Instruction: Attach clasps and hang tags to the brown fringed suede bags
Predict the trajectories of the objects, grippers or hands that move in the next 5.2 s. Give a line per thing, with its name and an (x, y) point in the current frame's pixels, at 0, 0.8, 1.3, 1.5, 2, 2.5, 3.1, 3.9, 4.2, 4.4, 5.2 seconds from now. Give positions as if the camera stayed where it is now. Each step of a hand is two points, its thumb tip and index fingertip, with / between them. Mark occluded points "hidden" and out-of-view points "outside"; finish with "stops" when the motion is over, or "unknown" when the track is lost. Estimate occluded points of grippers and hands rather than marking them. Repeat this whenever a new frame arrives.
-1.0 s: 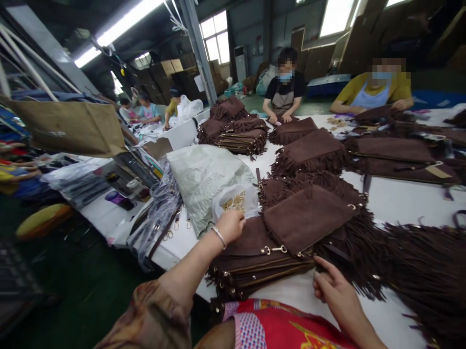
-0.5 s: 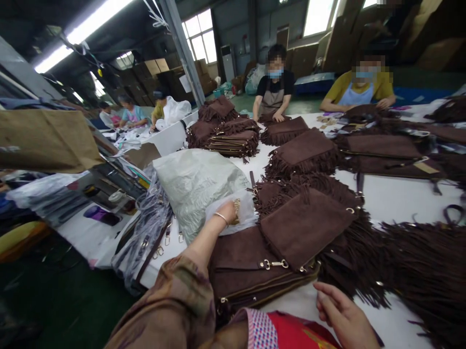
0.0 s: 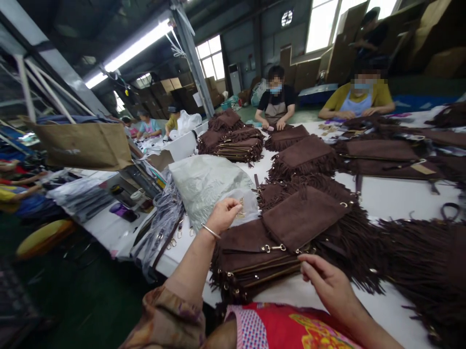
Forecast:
brown fringed suede bag: (304, 217) (304, 217) (303, 215) (306, 216) (313, 217) (314, 217) (323, 208) (335, 210) (332, 211) (330, 214) (326, 214)
kraft hang tag with string: (240, 207) (296, 272) (293, 257) (297, 254) (314, 256) (316, 258) hidden hidden hidden hidden hidden
left hand: (241, 206)/(242, 210) (294, 265)/(292, 270) (284, 246)/(284, 245) (289, 243)/(292, 247) (313, 250)/(310, 251) (313, 250)/(312, 247) (319, 236)/(322, 235) (357, 246)/(358, 243) (350, 243)/(348, 239) (338, 243)/(342, 244) (334, 247)/(335, 249)
right hand: (304, 261)/(298, 258) (303, 274)/(296, 274) (296, 255)/(296, 262) (300, 254)/(297, 259) (320, 257)/(312, 257) (323, 260)/(316, 261) (333, 242)/(326, 241) (364, 251)/(357, 253) (357, 249)/(347, 249) (349, 249)/(341, 254) (340, 250)/(334, 255)

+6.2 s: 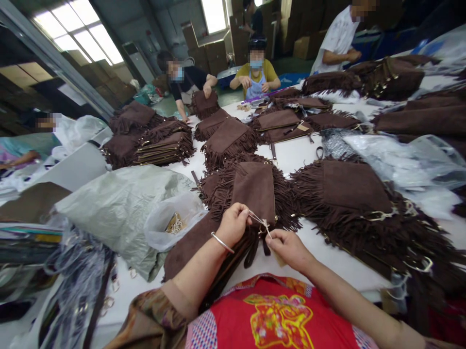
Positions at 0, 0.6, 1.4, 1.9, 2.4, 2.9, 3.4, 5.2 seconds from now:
brown fringed suede bag: (254, 192) (251, 200) (251, 204) (298, 171) (357, 189) stops
brown fringed suede bag: hidden hidden hidden (237, 184) (237, 184) (238, 179) (235, 178) (242, 200)
kraft hang tag with string: (279, 255) (267, 249) (256, 275) (285, 253) (312, 226) (335, 203) stops
left hand: (250, 210)/(251, 216) (276, 266)/(273, 259) (265, 296)/(258, 303) (285, 334)/(282, 321) (242, 267)/(246, 266) (241, 199)/(240, 192) (225, 208)/(229, 203) (175, 217)/(174, 220)

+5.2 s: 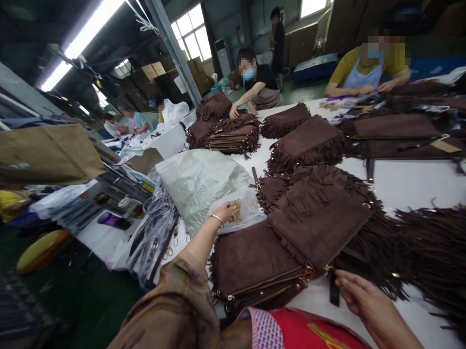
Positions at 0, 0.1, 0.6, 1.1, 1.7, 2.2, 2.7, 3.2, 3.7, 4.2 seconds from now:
brown fringed suede bag: (320, 221) (320, 221) (320, 221) (320, 221) (320, 221) (322, 224) (324, 226) stops
kraft hang tag with string: hidden hidden (220, 214) (263, 256) (326, 304) (328, 284) hidden hidden hidden hidden
left hand: (236, 207)/(234, 209) (231, 210)/(229, 215) (223, 209)/(222, 214) (272, 237)/(270, 242) (325, 299)/(323, 303) (308, 274)/(308, 277) (308, 276)/(308, 272) (318, 281)/(315, 281) (329, 294)/(324, 287) (323, 279)/(318, 287)
right hand: (339, 278)/(336, 273) (337, 279)/(334, 273) (345, 299)/(337, 286) (364, 288)/(346, 271) (332, 312)/(325, 316) (338, 291)/(330, 293) (328, 284)/(321, 287) (327, 285)/(318, 285) (334, 286)/(335, 295) (332, 284)/(336, 299)

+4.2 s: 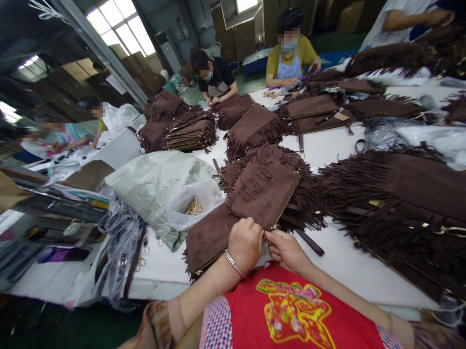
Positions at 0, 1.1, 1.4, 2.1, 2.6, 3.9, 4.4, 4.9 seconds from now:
brown fringed suede bag: (264, 193) (268, 198) (267, 198) (265, 200) (265, 201) (282, 198) (318, 168) hidden
kraft hang tag with string: hidden (278, 269) (277, 269) (274, 255) (275, 256) (273, 273) (310, 227) hidden
left hand: (261, 231)/(260, 238) (268, 257)/(267, 265) (265, 257)/(265, 266) (272, 271)/(263, 273) (274, 279)/(274, 271) (259, 297)/(284, 291) (270, 316)/(289, 283) (255, 246)/(256, 241)
right hand: (266, 232)/(274, 242) (269, 254)/(264, 257) (267, 256)/(264, 258) (279, 246)/(269, 241) (280, 244)/(269, 241) (287, 219)/(282, 221) (358, 169)/(355, 165) unknown

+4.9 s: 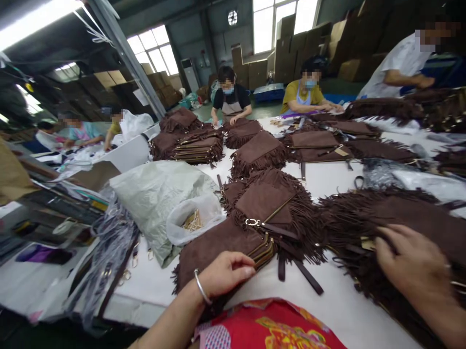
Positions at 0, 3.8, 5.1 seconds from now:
brown fringed suede bag: (264, 201) (262, 219) (268, 216)
left hand: (254, 274)/(255, 268) (215, 214)/(217, 205) (277, 259)/(274, 270)

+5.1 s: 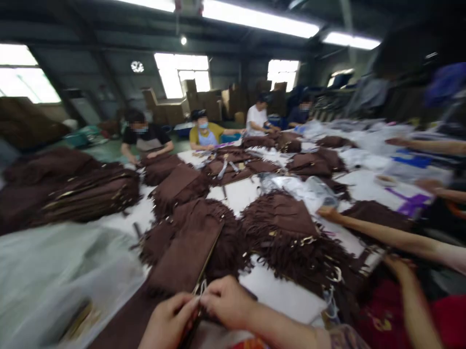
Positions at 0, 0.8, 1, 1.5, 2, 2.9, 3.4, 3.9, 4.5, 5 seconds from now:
brown fringed suede bag: (186, 254) (184, 263) (184, 263) (188, 259) (184, 262) (189, 268) stops
kraft hang tag with string: hidden (191, 329) (191, 324) (201, 311) (193, 310) hidden hidden hidden hidden (197, 324)
left hand: (198, 300)/(201, 314) (190, 324)/(196, 335) (182, 325)/(187, 333) (186, 303)/(180, 308) (173, 312)/(175, 304) (192, 321)/(188, 324) (193, 322)/(190, 328) (197, 330)/(193, 336) (195, 332)/(193, 338) (188, 331)/(187, 336)
right hand: (203, 292)/(204, 303) (189, 325)/(187, 320) (188, 327)/(189, 334) (201, 308)/(202, 312) (193, 307)/(196, 308) (200, 313)/(203, 311) (199, 315)/(204, 314) (199, 316)/(202, 316) (194, 319)/(199, 320) (196, 325)/(200, 323)

